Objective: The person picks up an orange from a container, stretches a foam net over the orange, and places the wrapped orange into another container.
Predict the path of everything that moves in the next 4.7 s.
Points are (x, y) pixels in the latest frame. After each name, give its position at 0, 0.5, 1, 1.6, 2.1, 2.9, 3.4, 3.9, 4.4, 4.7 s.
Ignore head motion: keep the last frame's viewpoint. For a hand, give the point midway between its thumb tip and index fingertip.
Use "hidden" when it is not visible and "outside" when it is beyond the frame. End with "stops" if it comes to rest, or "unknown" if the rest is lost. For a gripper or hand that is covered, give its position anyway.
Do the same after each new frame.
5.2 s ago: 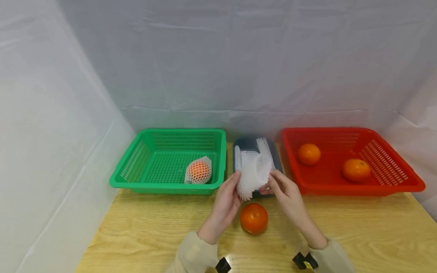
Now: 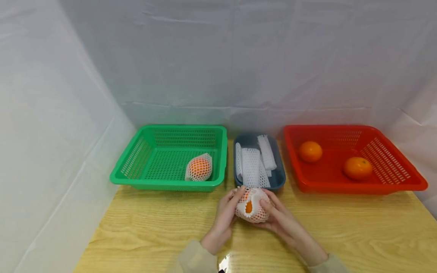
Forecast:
orange: (252, 206) (253, 206) (254, 200) (251, 200) (250, 201) (246, 197) (244, 196) (248, 197) (260, 200) (260, 199)
white foam net: (252, 206) (251, 207) (249, 202) (249, 200) (248, 201) (246, 199) (244, 199) (247, 199) (260, 201) (259, 199)
left hand: (240, 187) (239, 186) (239, 185) (235, 184) (233, 184) (234, 180) (232, 180) (235, 183) (242, 185) (247, 181)

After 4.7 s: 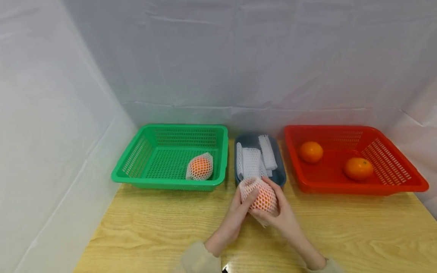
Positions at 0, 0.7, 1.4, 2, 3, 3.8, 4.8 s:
orange: (260, 199) (256, 199) (261, 196) (251, 185) (174, 145) (175, 161) (172, 167)
white foam net: (259, 199) (255, 199) (260, 198) (251, 188) (175, 145) (176, 160) (174, 166)
left hand: (247, 181) (247, 183) (243, 179) (242, 178) (171, 140) (174, 156) (172, 154)
right hand: (252, 192) (246, 195) (253, 189) (256, 181) (321, 154) (348, 161) (343, 163)

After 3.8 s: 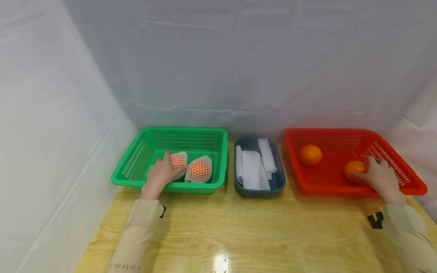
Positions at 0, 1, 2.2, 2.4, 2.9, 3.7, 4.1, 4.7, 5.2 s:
white foam net: (176, 162) (173, 169) stops
orange: (356, 171) (356, 170) (304, 158) (291, 160) (268, 172) (259, 184) (259, 196) (253, 209) (252, 213)
left hand: (173, 159) (172, 157) (238, 161) (254, 165) (258, 163) (253, 174) (256, 191) (250, 207) (249, 209)
right hand: (347, 164) (343, 166) (294, 155) (282, 159) (262, 171) (261, 178) (257, 188) (249, 205) (248, 208)

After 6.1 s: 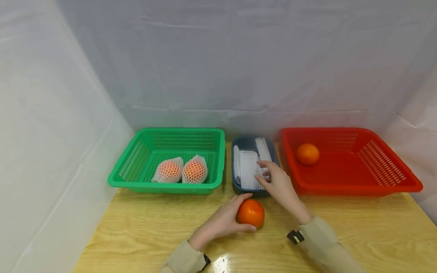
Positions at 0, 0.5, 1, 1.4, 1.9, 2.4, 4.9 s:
white foam net: (249, 169) (247, 169) (248, 170) (248, 170) (255, 163) (259, 158) (240, 193)
left hand: (247, 207) (246, 201) (247, 202) (247, 202) (246, 199) (243, 183) (236, 178)
right hand: (249, 169) (247, 167) (244, 170) (246, 168) (256, 160) (258, 156) (247, 182)

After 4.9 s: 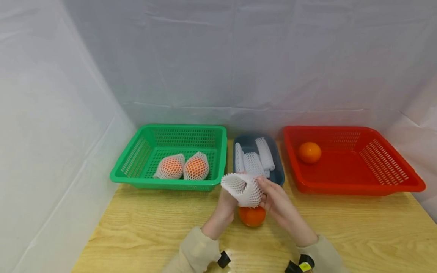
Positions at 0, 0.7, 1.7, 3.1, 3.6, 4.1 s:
orange: (252, 213) (252, 213) (252, 212) (247, 210) (249, 208) (249, 203)
white foam net: (244, 189) (252, 194) (250, 210) (248, 209) (248, 209) (247, 205)
left hand: (237, 176) (240, 178) (237, 192) (232, 186) (240, 186) unknown
right hand: (248, 179) (257, 184) (257, 198) (250, 202) (250, 195) (252, 189)

